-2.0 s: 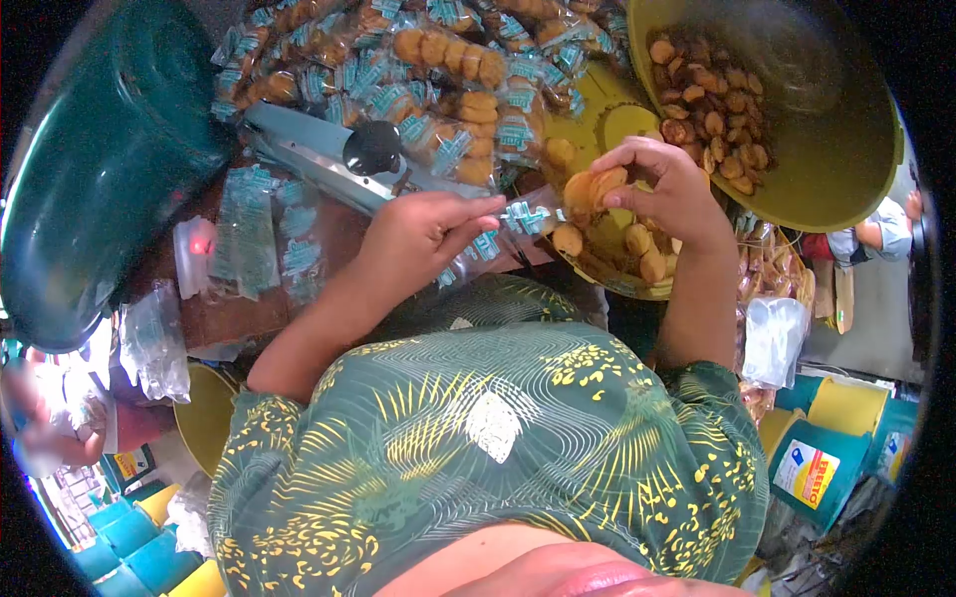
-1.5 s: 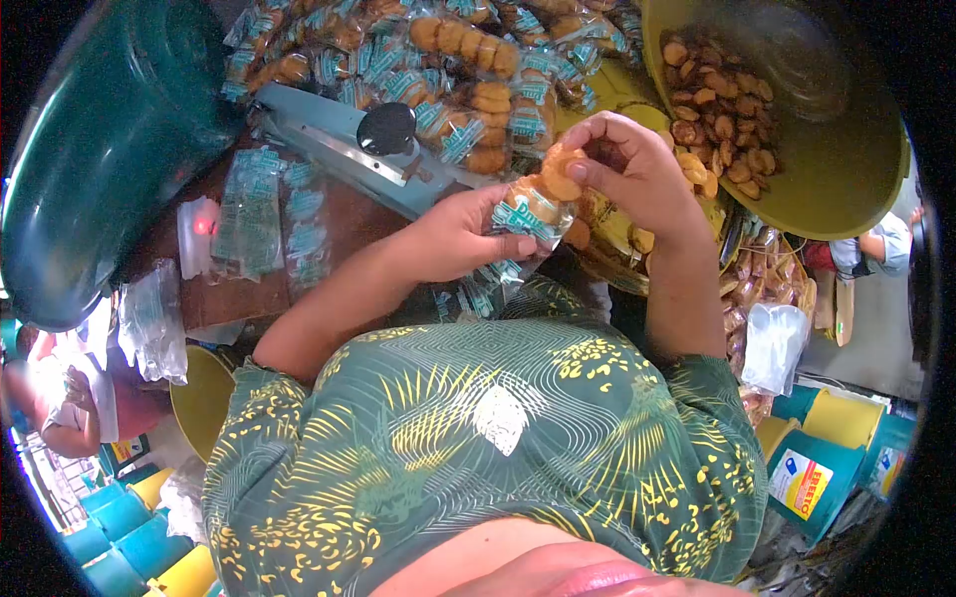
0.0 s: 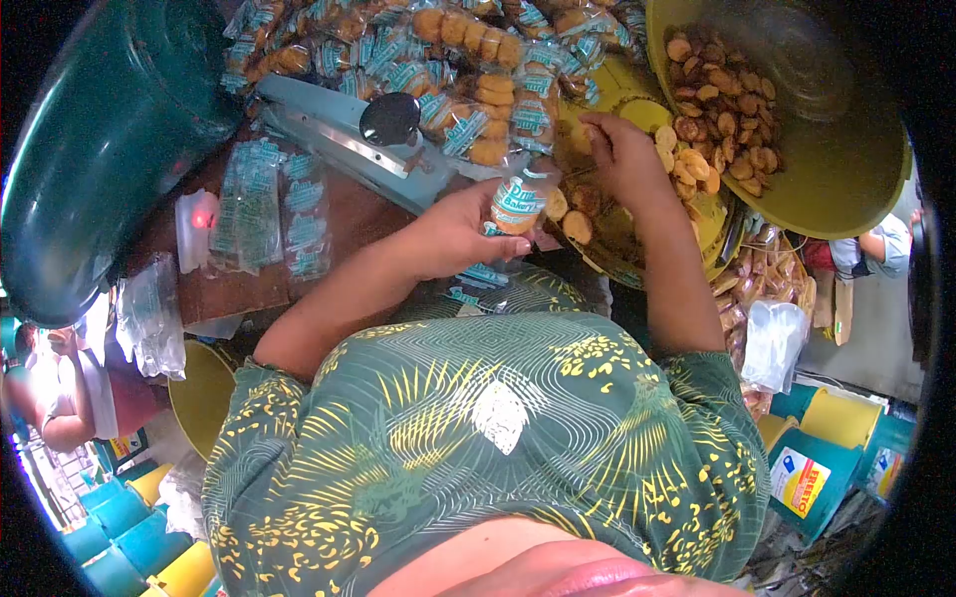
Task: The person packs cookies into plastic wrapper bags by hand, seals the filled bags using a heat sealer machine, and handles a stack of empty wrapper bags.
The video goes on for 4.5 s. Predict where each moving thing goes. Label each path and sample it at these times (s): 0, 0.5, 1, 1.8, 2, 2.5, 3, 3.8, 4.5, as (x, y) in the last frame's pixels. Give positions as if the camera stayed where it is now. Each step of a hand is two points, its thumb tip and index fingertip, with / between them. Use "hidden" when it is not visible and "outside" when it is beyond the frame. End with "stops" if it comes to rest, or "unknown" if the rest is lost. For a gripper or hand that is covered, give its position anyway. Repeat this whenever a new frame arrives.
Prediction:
blue heat sealer: (356, 139) (356, 139) (356, 139) (356, 139) (356, 139) (356, 139) (356, 139) (372, 136) (379, 133)
clear wrapper bag with teal print: (505, 227) (511, 230) (518, 234) (515, 234) (523, 234) (509, 207) (460, 222) (389, 190) (400, 240)
small stack of round cookies: hidden hidden (669, 141) (665, 127) (568, 170) (529, 177) hidden hidden hidden
left hand: (534, 248)/(538, 200) (538, 257)/(541, 218) (541, 268)/(545, 219) (542, 271)/(547, 210) (549, 270)/(556, 208) (518, 265)/(530, 213) (396, 169)/(473, 173) (385, 192)/(387, 166) (405, 264)/(409, 215)
right hand: (586, 140)/(586, 127) (523, 192)/(539, 176) (659, 154)/(668, 135) (663, 133)/(667, 117) (583, 167)/(581, 153) (537, 135)/(550, 125) (493, 159)/(489, 89) (456, 101)/(424, 78) (457, 133)/(418, 111)

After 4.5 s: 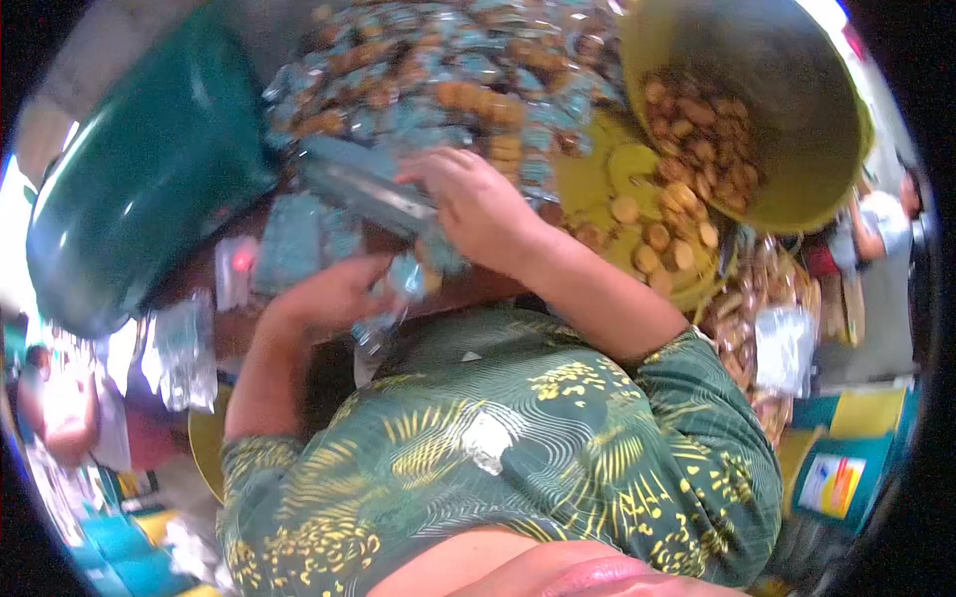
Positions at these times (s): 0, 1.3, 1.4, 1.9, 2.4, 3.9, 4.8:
blue heat sealer: (381, 194) (362, 197) stops
clear wrapper bag with teal print: hidden (277, 234) (276, 241) (427, 246) (469, 276) (485, 274) (476, 259)
small stack of round cookies: hidden hidden hidden hidden hidden (579, 228) (483, 247)
left hand: (407, 307)/(411, 265) (305, 252)/(302, 237) (304, 248)/(296, 233) (422, 278)/(404, 212) (471, 267)/(468, 264) (477, 270)/(486, 243) (496, 285)/(503, 239)
right hand: (442, 190)/(408, 174) (618, 192)/(628, 173) (612, 206)/(621, 189) (486, 268)/(491, 237) (505, 254)/(512, 242) (574, 244)/(575, 197) (486, 235)/(495, 218)

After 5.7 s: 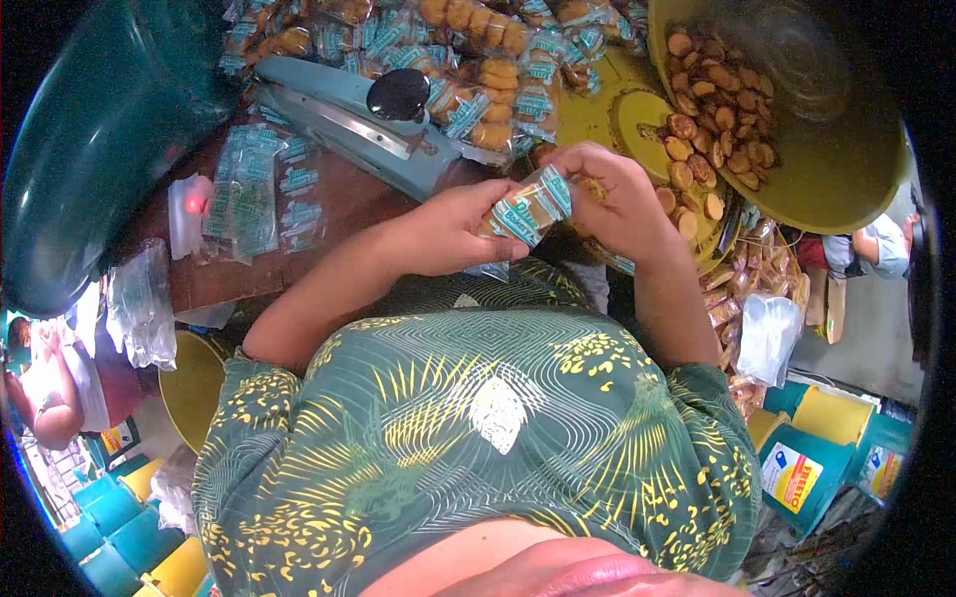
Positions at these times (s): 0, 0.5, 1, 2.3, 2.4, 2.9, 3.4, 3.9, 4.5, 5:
clear wrapper bag with teal print: (517, 218) (514, 213) (513, 218) (518, 218) (515, 214) (482, 194) (481, 201) (514, 216) (508, 221) (525, 316)
small stack of round cookies: hidden hidden hidden (682, 209) (670, 205) (658, 196) (641, 188) (625, 145) (530, 187) hidden
left hand: (525, 257)/(530, 206) (538, 246)/(546, 206) (536, 257)/(546, 200) (539, 241)/(549, 206) (531, 212)/(549, 205) (443, 134)/(516, 165) (462, 154)/(515, 177) (533, 264)/(544, 190) (523, 264)/(540, 206) (397, 160)/(482, 163)
right hand: (549, 202)/(555, 172) (641, 174)/(641, 157) (657, 184)/(660, 172) (683, 211)/(695, 200) (674, 211)/(683, 191) (652, 204)/(668, 182) (623, 197)/(644, 179) (622, 148)/(632, 130) (551, 154)/(567, 143) (545, 206)/(574, 64)

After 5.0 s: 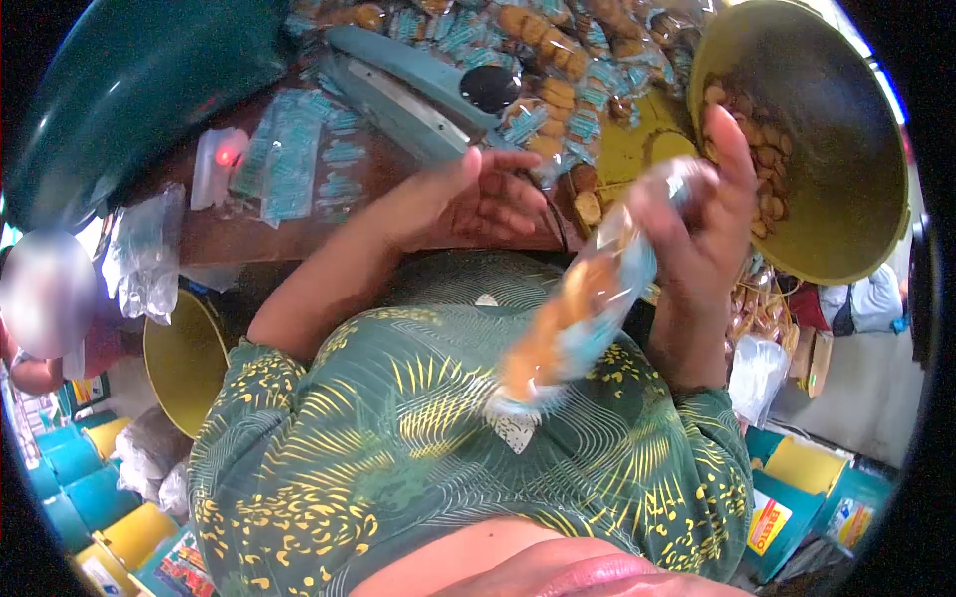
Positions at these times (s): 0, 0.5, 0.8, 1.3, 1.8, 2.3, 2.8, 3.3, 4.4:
blue heat sealer: (418, 97) (418, 97) (394, 106) (396, 104) (406, 97) (420, 108) stops
clear wrapper bag with teal print: (583, 306) (453, 182) (407, 154) (398, 159) (399, 153) (544, 166) (547, 123) (547, 123) hidden
clear wrapper bag with teal print: hidden hidden hidden hidden hidden hidden hidden (289, 163) (553, 235)
left hand: (474, 147)/(541, 169) (436, 193)/(443, 161) (386, 154)/(395, 130) (376, 134)/(387, 120) (402, 156)/(389, 127) (374, 151)/(369, 102) (329, 98)/(308, 102) (297, 120)/(279, 91) (562, 226)/(553, 221)
right hand: (622, 210)/(665, 103) (500, 140)/(509, 90) (501, 55)/(473, 2) (470, 97)/(432, 57) (475, 100)/(442, 62) (619, 91)/(619, 87) (654, 156)/(648, 123) (538, 254)/(520, 211) (585, 221)/(596, 217)

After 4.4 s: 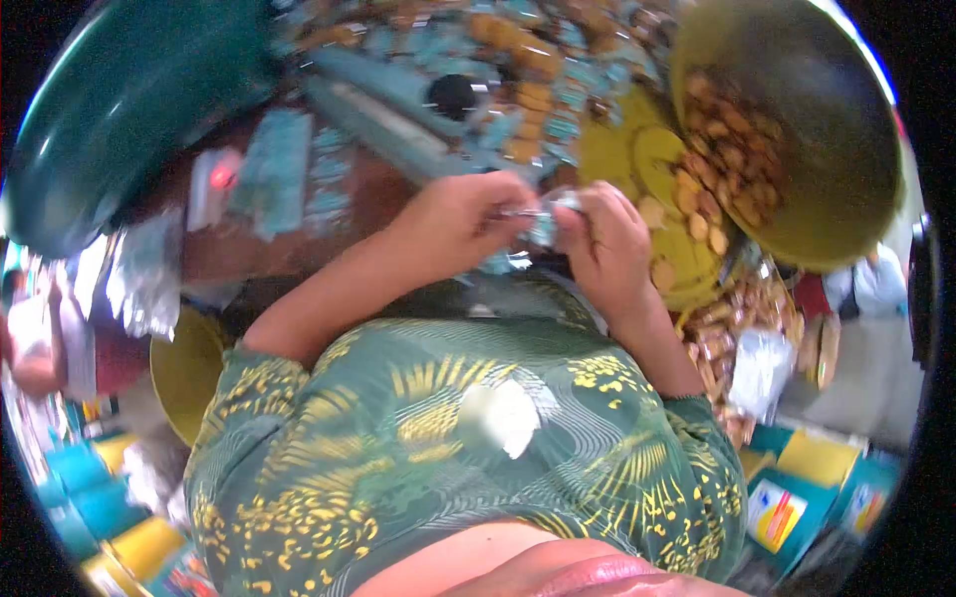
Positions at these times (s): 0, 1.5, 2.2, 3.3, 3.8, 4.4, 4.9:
clear wrapper bag with teal print: (526, 234) (543, 226) (548, 247) (548, 244) (544, 255) (552, 251) (558, 239)
small stack of round cookies: hidden (640, 245) (590, 229) (568, 223) hidden hidden hidden
small stack of round cookies: hidden hidden hidden (665, 268) (595, 220) (576, 222) (574, 222)
left hand: (534, 225)/(526, 220) (565, 239)/(576, 208) (571, 251)/(577, 228) (570, 256)/(586, 216) (566, 268)/(582, 233) (578, 258)/(589, 224) (568, 264)/(584, 221)
right hand: (556, 218)/(568, 214) (646, 253)/(650, 224) (599, 222)/(606, 206) (662, 267)/(676, 254) (608, 214)/(611, 205) (588, 208)/(600, 199) (684, 210)/(692, 189)

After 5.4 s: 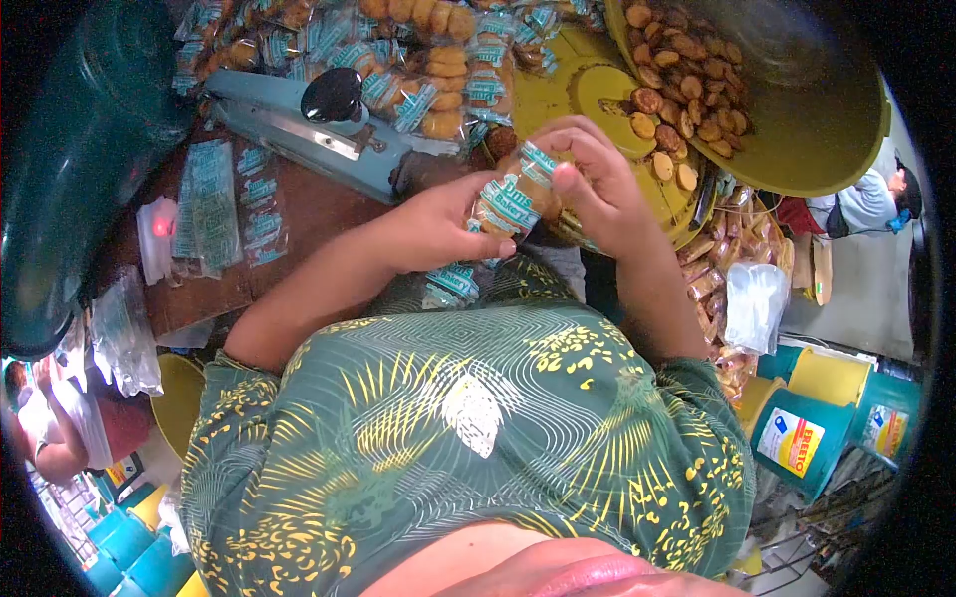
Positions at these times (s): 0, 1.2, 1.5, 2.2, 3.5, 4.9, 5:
blue heat sealer: (306, 131) (306, 131) (306, 131) (306, 131) (278, 138) stops
clear wrapper bag with teal print: (496, 221) (501, 233) (485, 224) (405, 209) (291, 182) (380, 105) (380, 105)
clear wrapper bag with teal print: hidden hidden hidden (204, 204) (204, 204) (241, 179) (265, 184)
left hand: (513, 254)/(525, 196) (521, 273)/(534, 201) (516, 258)/(524, 185) (353, 201)/(406, 171) (292, 174)/(303, 151) (242, 175)/(225, 162) (269, 179)/(250, 161)
right hand: (538, 170)/(547, 156) (548, 184)/(550, 168) (524, 175)/(536, 156) (421, 149)/(411, 89) (335, 99)/(299, 71) (435, 188)/(421, 143) (406, 196)/(394, 143)

